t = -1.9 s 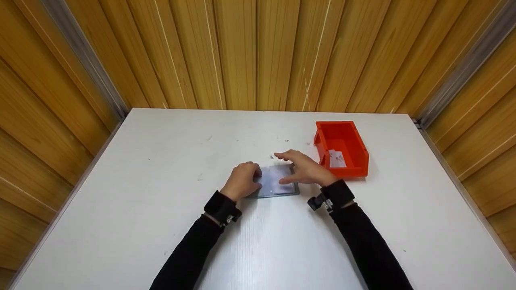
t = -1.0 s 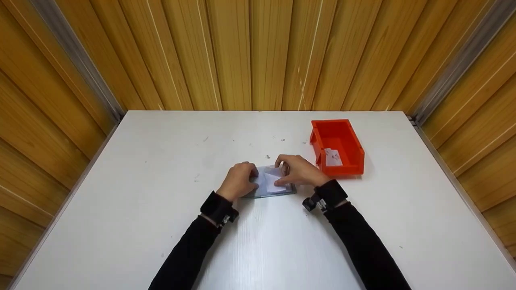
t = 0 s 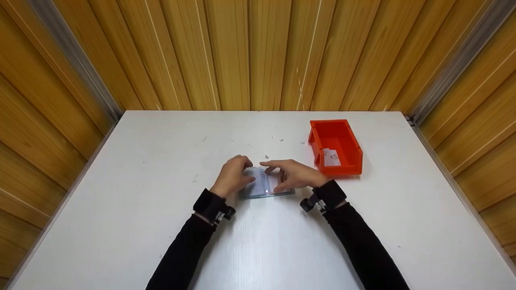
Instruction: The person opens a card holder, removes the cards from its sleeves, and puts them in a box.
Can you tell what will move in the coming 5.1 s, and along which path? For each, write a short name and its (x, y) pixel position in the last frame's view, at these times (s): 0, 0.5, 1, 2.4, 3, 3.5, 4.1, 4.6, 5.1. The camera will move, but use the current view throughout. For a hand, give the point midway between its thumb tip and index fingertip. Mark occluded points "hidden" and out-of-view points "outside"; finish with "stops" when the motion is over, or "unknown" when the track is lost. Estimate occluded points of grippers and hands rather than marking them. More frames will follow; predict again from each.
white card with floral print: (277, 179) (277, 179) (279, 178) (260, 179) (262, 167) (262, 166) (270, 168) (269, 167) (304, 144)
left hand: (257, 176) (264, 181) (275, 173) (260, 181) (260, 169) (261, 168) (269, 170) (269, 171) (266, 185)
right hand: (271, 180) (282, 178) (283, 178) (283, 183) (283, 183) (283, 180) (274, 156) (272, 158) (310, 134)

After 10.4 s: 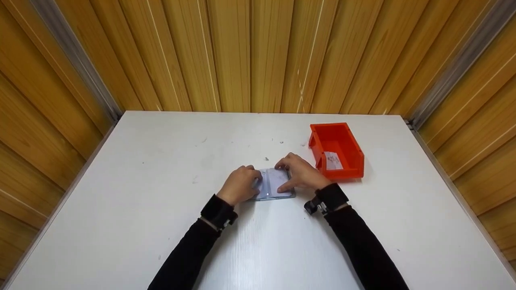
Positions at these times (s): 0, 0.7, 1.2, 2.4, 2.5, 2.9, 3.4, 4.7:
left hand: (264, 189) (264, 189) (264, 189) (274, 189) (277, 185) (278, 181) (278, 179) (271, 188)
right hand: (280, 183) (277, 176) (281, 170) (282, 186) stops

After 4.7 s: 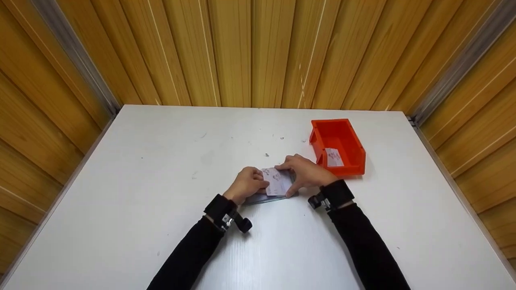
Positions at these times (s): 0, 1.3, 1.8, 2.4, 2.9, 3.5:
white card with floral print: (274, 182) (265, 164) (268, 166) (272, 166) (301, 146) (337, 134)
left hand: (272, 184) (261, 168) (266, 170) (270, 169) (268, 185) (266, 191)
right hand: (284, 186) (285, 174) (276, 155) (273, 160) (306, 140) (343, 130)

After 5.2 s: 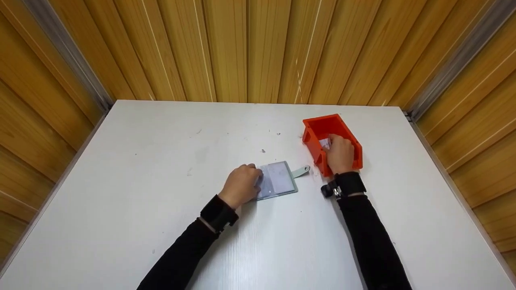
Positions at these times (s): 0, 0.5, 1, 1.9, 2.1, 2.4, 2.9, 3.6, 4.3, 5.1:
left hand: (262, 187) (262, 187) (262, 187) (263, 186) (263, 186) (263, 186) (255, 157) (273, 190) (271, 184) (275, 169)
right hand: (331, 144) (333, 146) (326, 130) (282, 175) (283, 173) (284, 172) (270, 176) (282, 179) stops

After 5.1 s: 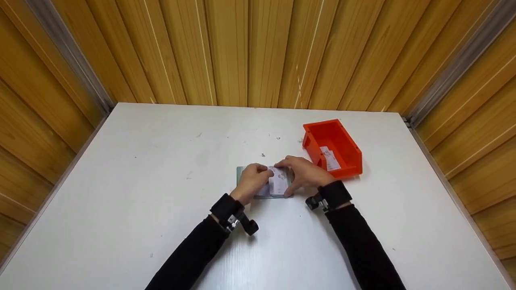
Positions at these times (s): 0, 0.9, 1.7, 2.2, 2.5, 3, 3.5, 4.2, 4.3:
white card with floral print: (278, 180) (278, 181) (268, 180) (258, 180) (253, 164) (254, 164) (255, 164) (263, 171) (263, 171)
left hand: (275, 174) (279, 178) (267, 179) (257, 178) (252, 164) (252, 164) (254, 163) (264, 172) (264, 172)
right hand: (282, 184) (281, 184) (281, 184) (281, 183) (282, 183) (282, 184) (281, 168) (270, 160) (270, 159)

